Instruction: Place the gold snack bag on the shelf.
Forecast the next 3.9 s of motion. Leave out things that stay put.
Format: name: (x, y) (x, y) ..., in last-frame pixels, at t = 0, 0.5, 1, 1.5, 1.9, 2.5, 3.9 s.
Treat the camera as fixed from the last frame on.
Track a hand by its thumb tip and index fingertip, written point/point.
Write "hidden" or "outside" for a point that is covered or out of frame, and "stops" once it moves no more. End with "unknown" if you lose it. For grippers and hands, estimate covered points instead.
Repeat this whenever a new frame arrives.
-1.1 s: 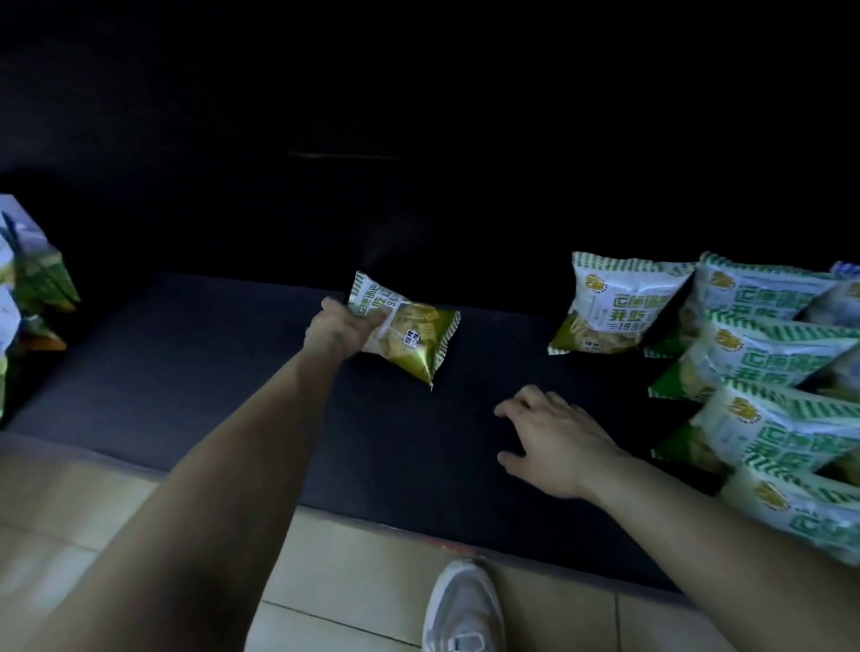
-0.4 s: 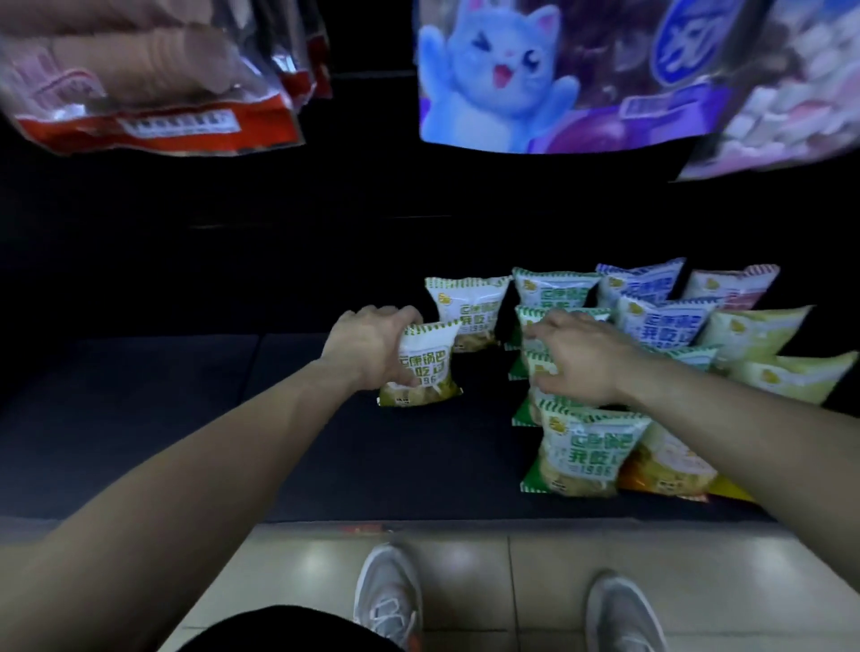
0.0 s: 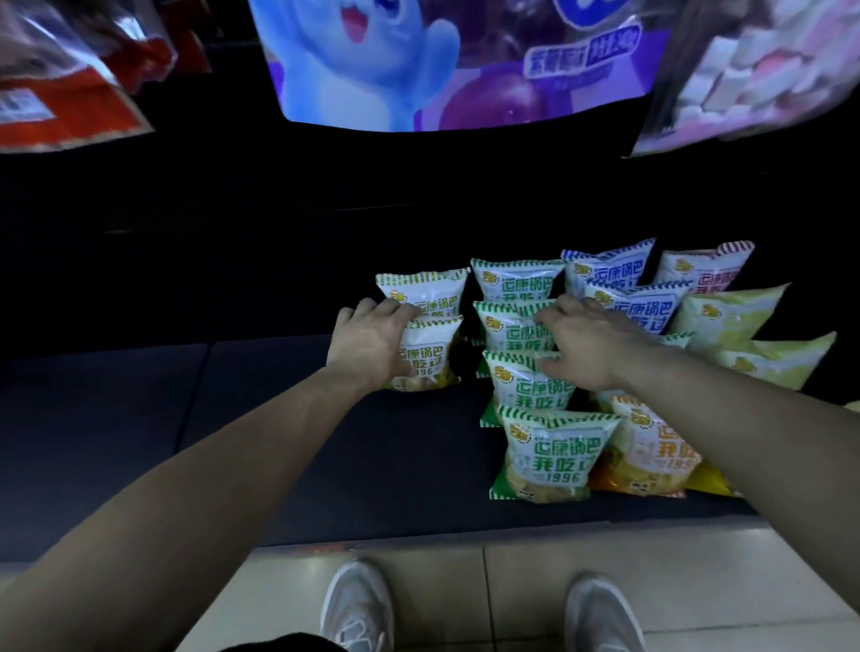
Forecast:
gold and white snack bag: (421, 354) (432, 352) (438, 350) (443, 351) (442, 354) (434, 352) (434, 352)
left hand: (417, 369)/(416, 306) (432, 362)/(426, 303) (441, 357)/(437, 303) (446, 360)/(442, 303) (449, 363)/(434, 296) (580, 440)/(561, 374) (696, 463)/(677, 380)
right hand: (535, 359)/(535, 307) (520, 331)/(508, 291) (535, 333)/(516, 292) (534, 331)/(516, 289) (536, 321)/(533, 276) (604, 442)/(601, 374) (797, 482)/(770, 403)

